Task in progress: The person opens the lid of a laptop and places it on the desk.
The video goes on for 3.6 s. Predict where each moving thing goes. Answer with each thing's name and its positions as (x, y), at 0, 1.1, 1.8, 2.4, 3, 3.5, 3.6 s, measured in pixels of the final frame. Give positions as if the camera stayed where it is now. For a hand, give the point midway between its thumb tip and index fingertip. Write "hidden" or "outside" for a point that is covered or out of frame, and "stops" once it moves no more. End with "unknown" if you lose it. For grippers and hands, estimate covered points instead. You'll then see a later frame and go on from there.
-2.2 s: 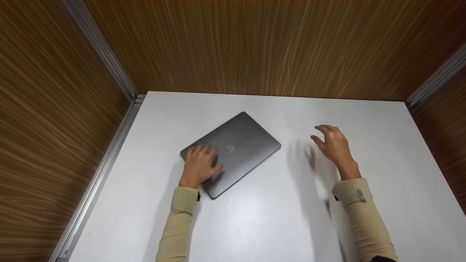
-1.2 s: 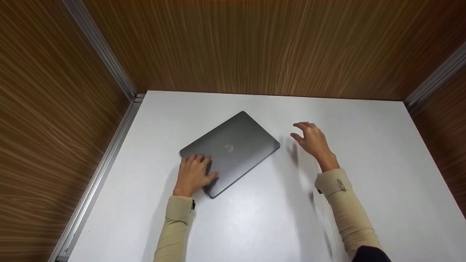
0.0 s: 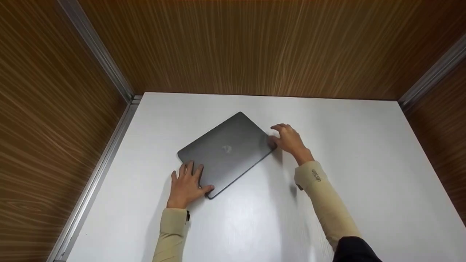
right hand: (274, 131) (259, 140) stops

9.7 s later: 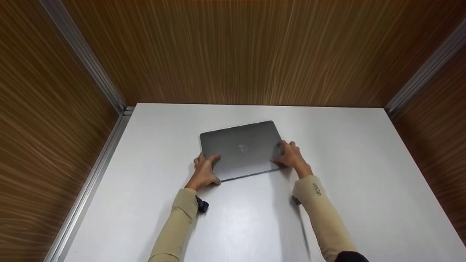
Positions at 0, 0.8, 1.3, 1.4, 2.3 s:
right hand: (279, 150) (280, 150) (281, 151) (282, 151) (288, 151)

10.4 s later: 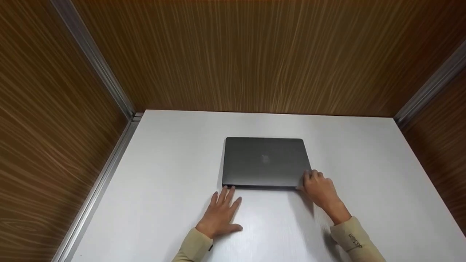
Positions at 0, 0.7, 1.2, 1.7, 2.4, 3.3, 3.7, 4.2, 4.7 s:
right hand: (306, 177) (307, 178) (308, 178) (309, 176) (310, 172) (311, 169) (313, 167) (313, 165) (314, 162)

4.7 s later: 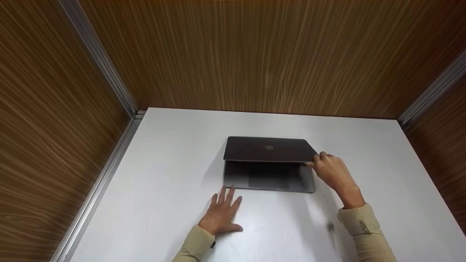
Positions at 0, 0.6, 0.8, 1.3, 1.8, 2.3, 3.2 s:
right hand: (317, 163) (318, 159) (317, 158) (319, 151) (322, 147) (322, 143) (326, 141)

